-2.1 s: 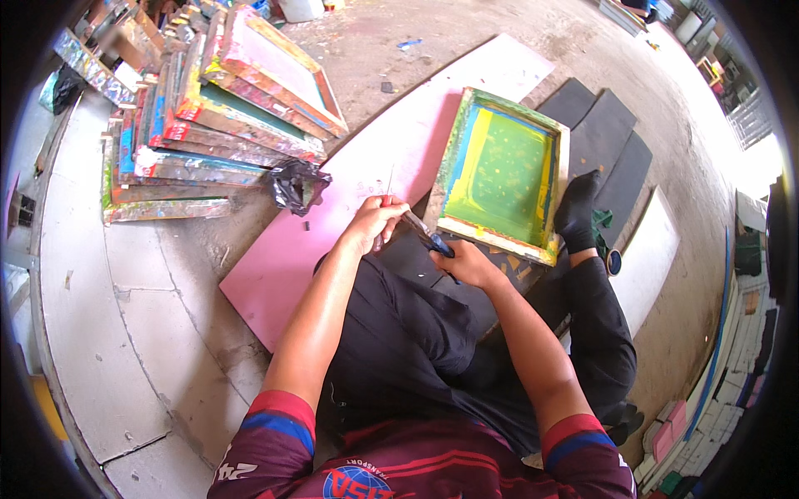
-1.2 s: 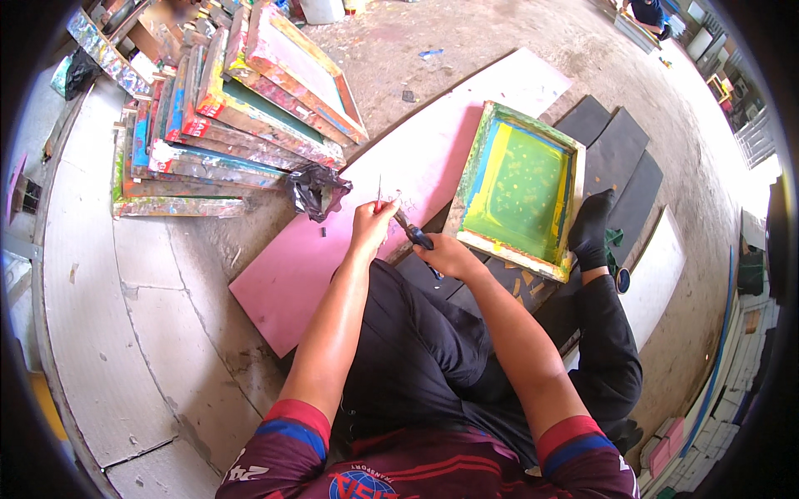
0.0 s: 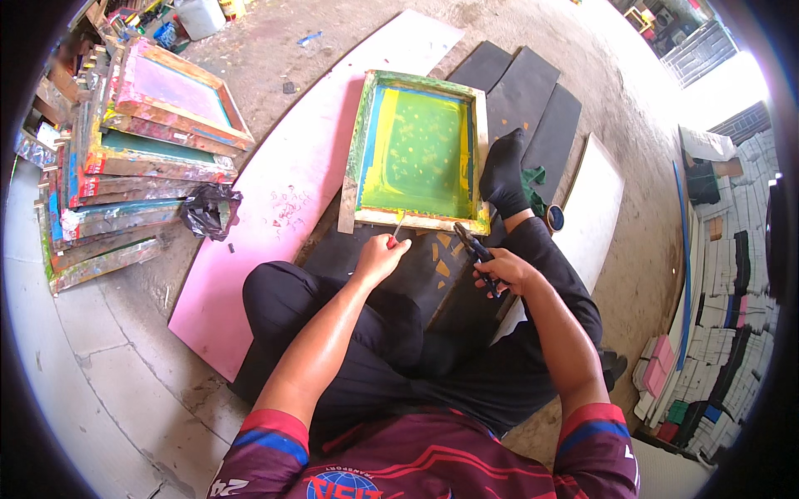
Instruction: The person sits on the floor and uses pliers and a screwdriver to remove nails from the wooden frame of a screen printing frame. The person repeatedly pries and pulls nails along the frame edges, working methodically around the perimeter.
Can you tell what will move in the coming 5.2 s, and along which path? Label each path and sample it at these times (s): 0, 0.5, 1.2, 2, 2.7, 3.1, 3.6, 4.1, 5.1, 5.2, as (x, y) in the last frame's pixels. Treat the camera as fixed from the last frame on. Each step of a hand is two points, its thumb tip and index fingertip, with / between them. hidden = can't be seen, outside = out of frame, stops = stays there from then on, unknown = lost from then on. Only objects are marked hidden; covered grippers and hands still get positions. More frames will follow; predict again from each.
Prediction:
pliers with dark blue handles: (478, 254) (479, 248) (474, 245) (428, 271) (419, 271) (443, 264) (480, 247) (478, 246) (471, 253) (471, 251)
small red-handled screwdriver: (393, 238) (400, 242) (408, 244) (394, 234) (292, 210) (327, 200) (436, 243) stops
left hand: (407, 242)/(393, 254) (415, 245)/(397, 258) (421, 248)/(402, 258) (411, 235)/(412, 241) (310, 199)/(311, 212) (330, 204)/(341, 213) (443, 241)/(437, 255) (439, 239)/(446, 253) (442, 244)/(431, 251) (441, 243)/(431, 250)
right hand: (475, 266)/(476, 265) (475, 260)/(477, 258) (475, 264)/(478, 271) (431, 297)/(431, 288) (419, 299)/(419, 293) (437, 285)/(435, 275) (466, 266)/(464, 260) (467, 264)/(463, 255) (461, 270)/(458, 266) (461, 270)/(458, 265)

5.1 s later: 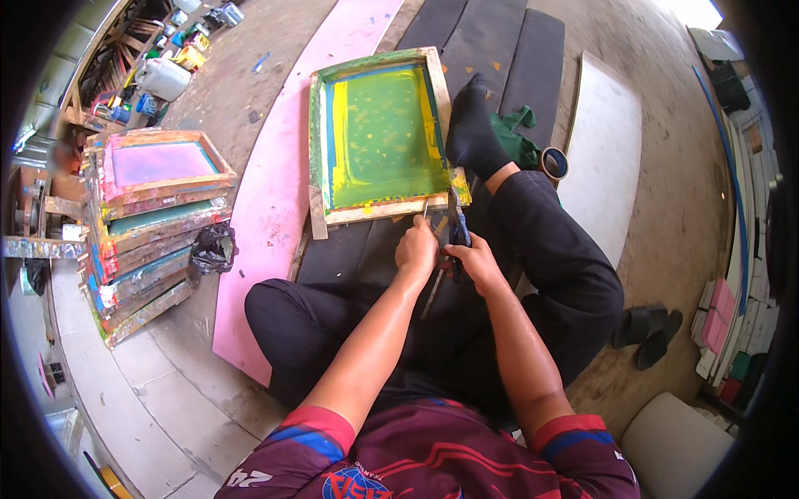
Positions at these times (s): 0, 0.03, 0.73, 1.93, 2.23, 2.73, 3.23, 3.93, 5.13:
pliers with dark blue handles: (457, 225) (456, 222) (437, 231) (420, 237) (389, 255) (415, 234) (422, 230) (423, 230) (383, 260)
small red-handled screwdriver: (423, 217) (422, 215) (390, 237) (370, 225) (345, 221) (288, 216) (280, 224) (271, 228) (342, 227)
left hand: (428, 221)/(421, 230) (427, 220)/(421, 229) (390, 238)/(392, 250) (380, 224)/(387, 236) (359, 223)/(364, 230) (305, 208)/(306, 216) (294, 218)/(295, 224) (280, 217)/(282, 228) (355, 234)/(358, 239)
right hand: (447, 247)/(446, 242) (447, 246)/(446, 241) (436, 241)/(424, 237) (414, 253)/(419, 258) (388, 275)/(395, 277) (418, 244)/(404, 244) (433, 233)/(406, 230) (424, 238)/(413, 252) (388, 278)/(403, 270)

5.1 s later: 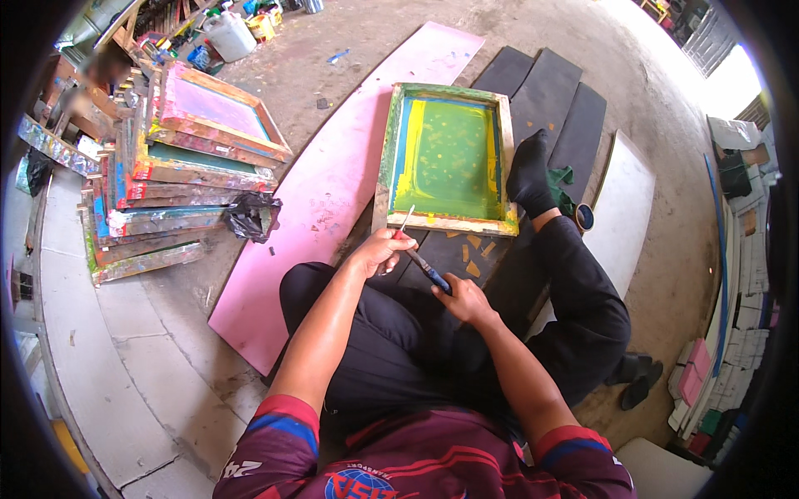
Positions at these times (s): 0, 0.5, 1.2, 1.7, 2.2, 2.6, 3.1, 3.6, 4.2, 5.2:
pliers with dark blue handles: (429, 271) (467, 256) (470, 254) (465, 253) (467, 255) (467, 258) (437, 269) (458, 258) stops
small red-handled screwdriver: (401, 231) (342, 212) (335, 209) (361, 211) (366, 209) (370, 212) (413, 227) (332, 207) (342, 208) (354, 207)
left hand: (413, 241)/(412, 246) (367, 208)/(361, 218) (351, 199)/(348, 211) (375, 208)/(372, 218) (382, 207)/(379, 219) (388, 212)/(386, 221) (426, 232)/(421, 234) (345, 196)/(346, 211) (353, 195)/(355, 212) (365, 197)/(369, 210)
right hand: (434, 288)/(444, 285) (458, 272)/(459, 276) (458, 265)/(471, 258) (452, 263)/(470, 257) (459, 277)/(459, 270) (456, 281)/(453, 267) (432, 291)/(427, 278) (445, 274)/(447, 270) (447, 264)/(447, 273) (442, 263)/(445, 264)

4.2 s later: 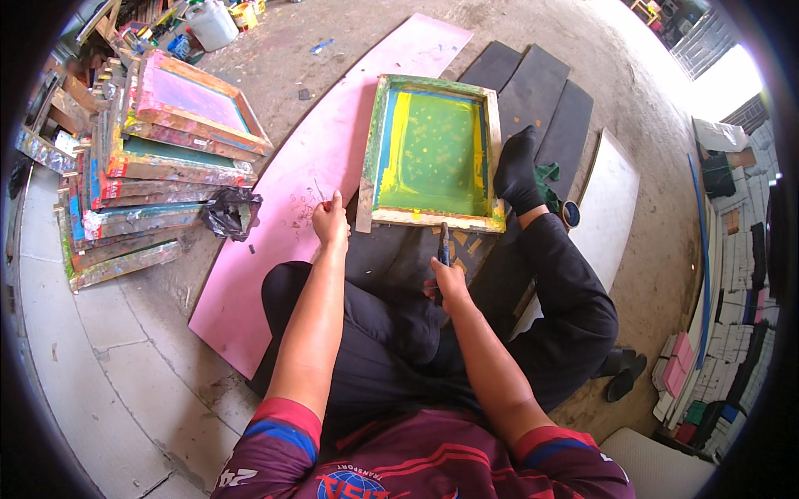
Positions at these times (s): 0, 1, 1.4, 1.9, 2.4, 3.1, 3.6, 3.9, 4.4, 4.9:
pliers with dark blue handles: (443, 251) (442, 250) (443, 250) (448, 251) (419, 259) (449, 247) (447, 244) (450, 245) (444, 251) (418, 256)
small red-handled screwdriver: (325, 203) (337, 203) (346, 203) (348, 203) (391, 217) (302, 207) (326, 202) (332, 202) (344, 203) (389, 219)
left hand: (336, 190)/(338, 208) (348, 192)/(352, 205) (356, 193)/(358, 210) (362, 197)/(361, 210) (406, 220)/(402, 222) (313, 188)/(316, 207) (340, 185)/(341, 205) (346, 185)/(346, 205) (363, 196)/(362, 207) (405, 221)/(402, 225)
right hand: (432, 260)/(432, 269) (428, 260)/(430, 261) (431, 268)/(430, 263) (441, 268)/(431, 258) (419, 279)/(407, 266) (439, 260)/(439, 258) (434, 256)/(436, 256) (440, 263)/(440, 258) (437, 271)/(432, 259) (416, 281)/(408, 269)

